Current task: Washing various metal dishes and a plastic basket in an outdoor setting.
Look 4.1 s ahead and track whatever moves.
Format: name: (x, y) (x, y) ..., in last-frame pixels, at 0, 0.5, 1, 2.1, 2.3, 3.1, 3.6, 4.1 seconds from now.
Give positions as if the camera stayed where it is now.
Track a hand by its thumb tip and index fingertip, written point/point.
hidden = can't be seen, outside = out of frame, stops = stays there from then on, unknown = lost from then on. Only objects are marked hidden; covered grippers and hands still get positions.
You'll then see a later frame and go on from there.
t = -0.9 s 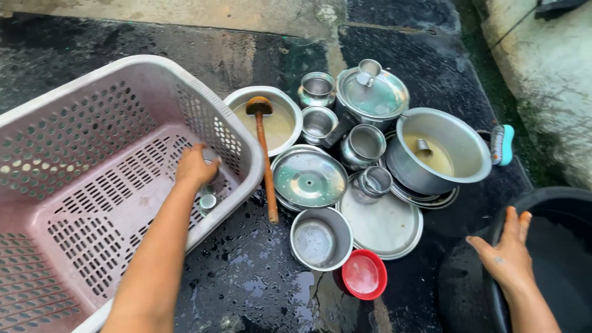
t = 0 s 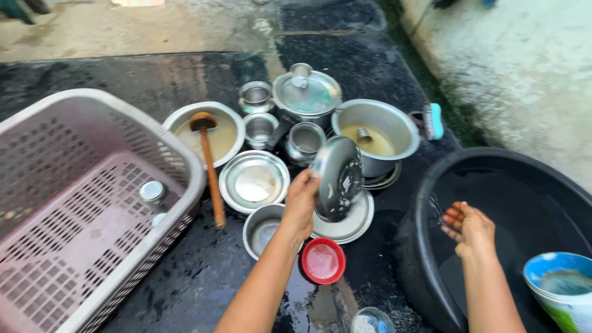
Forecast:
round steel lid: (339, 179) (333, 194) (323, 187) (337, 243) (360, 214) (347, 234) (333, 222) (342, 231)
left hand: (319, 176)/(324, 173) (318, 195)/(320, 189) (294, 190)/(303, 185) (343, 224)/(350, 227) (321, 207)/(331, 211) (312, 214)/(316, 206) (296, 211)/(295, 201) (307, 214)/(308, 202)
right hand: (463, 204)/(459, 202) (346, 204)/(338, 196) (330, 220)/(348, 196) (363, 179)/(364, 201) (407, 182)/(395, 199) (491, 218)/(478, 222) (312, 258)/(311, 232) (306, 246)/(309, 215)

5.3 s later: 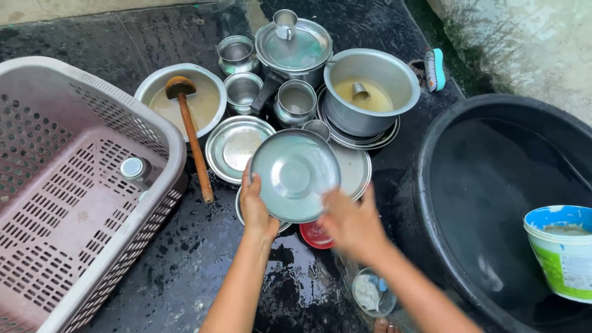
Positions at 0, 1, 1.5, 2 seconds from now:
round steel lid: (295, 176) (348, 160) (350, 184) (316, 161)
left hand: (257, 173)/(256, 157) (325, 177)/(327, 144) (311, 165)/(308, 151) (275, 146)/(277, 140)
right hand: (319, 219)/(321, 203) (478, 163)/(467, 162) (379, 139)/(361, 138) (335, 199)/(339, 190)

